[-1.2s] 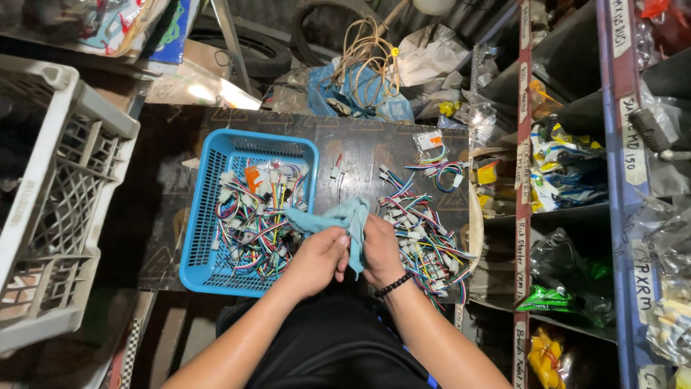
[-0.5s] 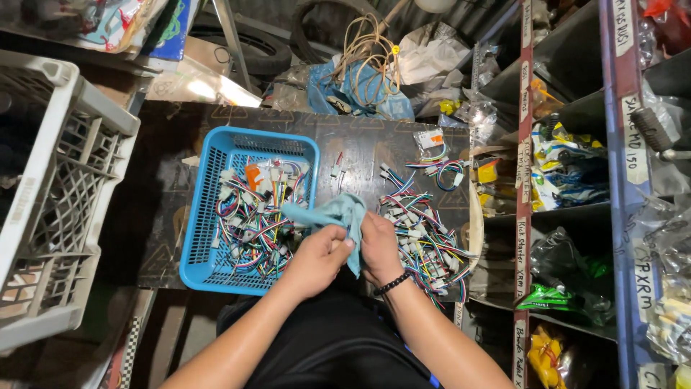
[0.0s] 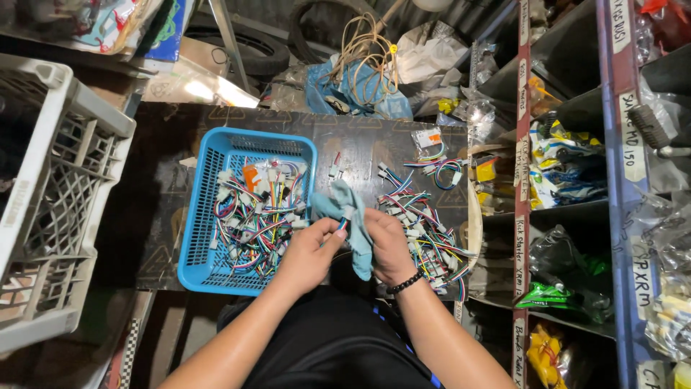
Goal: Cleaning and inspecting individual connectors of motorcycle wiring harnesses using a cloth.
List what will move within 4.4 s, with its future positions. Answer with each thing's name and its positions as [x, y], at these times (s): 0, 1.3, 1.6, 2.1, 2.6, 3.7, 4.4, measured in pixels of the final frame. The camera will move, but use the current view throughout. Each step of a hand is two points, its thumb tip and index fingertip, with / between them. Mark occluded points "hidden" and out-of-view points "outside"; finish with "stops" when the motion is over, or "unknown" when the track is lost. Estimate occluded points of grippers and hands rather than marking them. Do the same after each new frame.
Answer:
light blue cloth: [352, 216] [348, 220] [355, 219] [350, 223] [347, 239] [324, 242] [317, 252]
multicolored wiring harness with white connectors: [341, 226] [342, 231] [338, 225] [345, 228] hidden [302, 226] [293, 225]
left hand: [342, 235]/[347, 240] [334, 234]/[347, 242] [331, 231]/[340, 235] [342, 242]/[340, 242] [337, 240]/[334, 241] [304, 239]/[303, 241] [296, 234]/[290, 239]
right hand: [359, 222]/[353, 215] [354, 222]/[349, 219] [360, 213]/[352, 216] [356, 219]/[351, 219] [347, 219]/[345, 220] [325, 228]/[322, 231] [316, 232]/[320, 245]

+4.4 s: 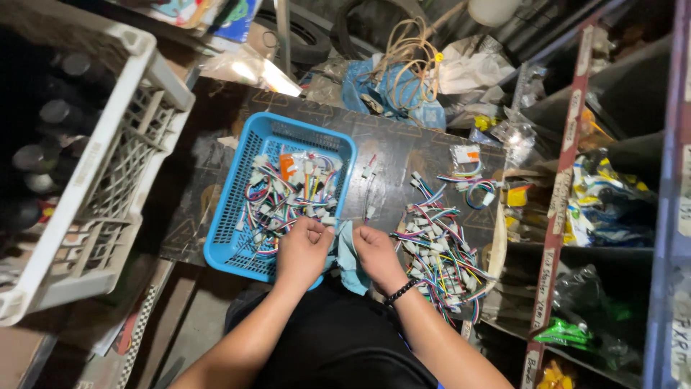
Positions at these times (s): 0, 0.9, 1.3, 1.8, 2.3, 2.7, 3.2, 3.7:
light blue cloth: [347, 254] [424, 270] [452, 276] [471, 270] [461, 254] [461, 255] [427, 249] [396, 248]
multicolored wiring harness with white connectors: [328, 224] [413, 240] [441, 245] [469, 245] [465, 222] [467, 223] [420, 220] [372, 234]
left hand: [330, 233]/[323, 236] [409, 255]/[400, 248] [439, 259]/[431, 252] [480, 252]/[475, 244] [469, 224]/[470, 221] [462, 225]/[458, 226] [418, 222]/[413, 222] [366, 240]/[370, 237]
right hand: [349, 233]/[351, 247] [438, 256]/[432, 267] [465, 259]/[460, 271] [487, 256]/[479, 255] [478, 237]/[471, 236] [474, 235]/[470, 232] [440, 229]/[437, 225] [404, 227]/[405, 228]

